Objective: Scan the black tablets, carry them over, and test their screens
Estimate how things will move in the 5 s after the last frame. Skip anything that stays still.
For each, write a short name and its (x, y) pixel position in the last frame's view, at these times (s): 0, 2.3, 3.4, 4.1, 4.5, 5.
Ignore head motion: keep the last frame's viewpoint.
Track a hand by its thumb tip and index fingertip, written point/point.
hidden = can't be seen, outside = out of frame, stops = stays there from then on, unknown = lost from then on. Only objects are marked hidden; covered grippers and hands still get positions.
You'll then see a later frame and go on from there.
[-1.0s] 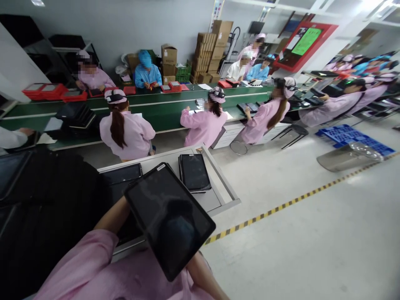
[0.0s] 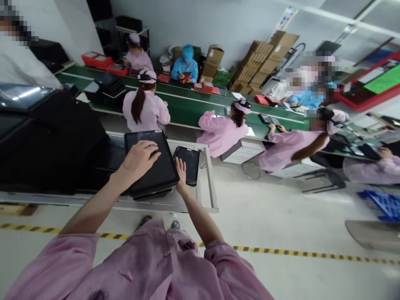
small black tablet: (188, 165) hidden (186, 167) hidden hidden (214, 178)
left hand: (158, 151)/(160, 150) (152, 147)/(150, 148) (152, 147)/(150, 148) (153, 148)/(154, 149) (181, 263)/(191, 248) (175, 174)/(169, 169)

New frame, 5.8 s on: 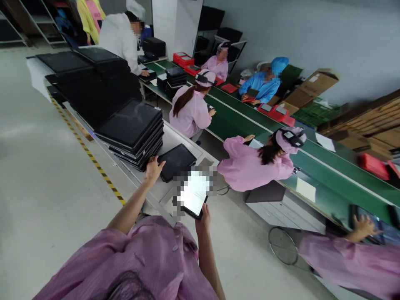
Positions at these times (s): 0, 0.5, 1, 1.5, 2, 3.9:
small black tablet: (194, 193) (208, 200) (208, 205) (208, 208) (210, 198) (182, 165)
left hand: (163, 161)/(158, 156) (161, 158)/(158, 158) (168, 162)/(162, 164) (166, 170)/(165, 162) (166, 182)/(162, 171) (164, 172)/(165, 173)
right hand: (202, 203)/(201, 202) (215, 213)/(214, 212) (215, 217)/(214, 216) (216, 221)/(214, 220) (217, 209)/(216, 210) (189, 173)/(188, 177)

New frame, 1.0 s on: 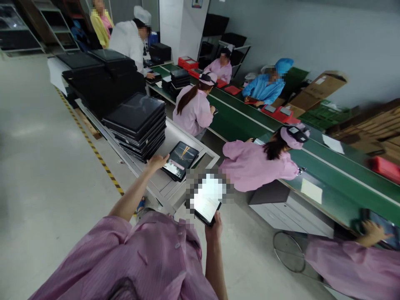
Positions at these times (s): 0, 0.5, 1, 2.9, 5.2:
small black tablet: (208, 198) (208, 201) (210, 191) (183, 158) (183, 163)
left hand: (170, 155)/(165, 158) (168, 162)/(167, 156) (167, 173)/(164, 164) (166, 164)/(167, 165) (177, 155)/(179, 156)
right hand: (214, 209)/(214, 209) (215, 212)/(213, 212) (217, 201)/(216, 202) (190, 165)/(189, 170) unknown

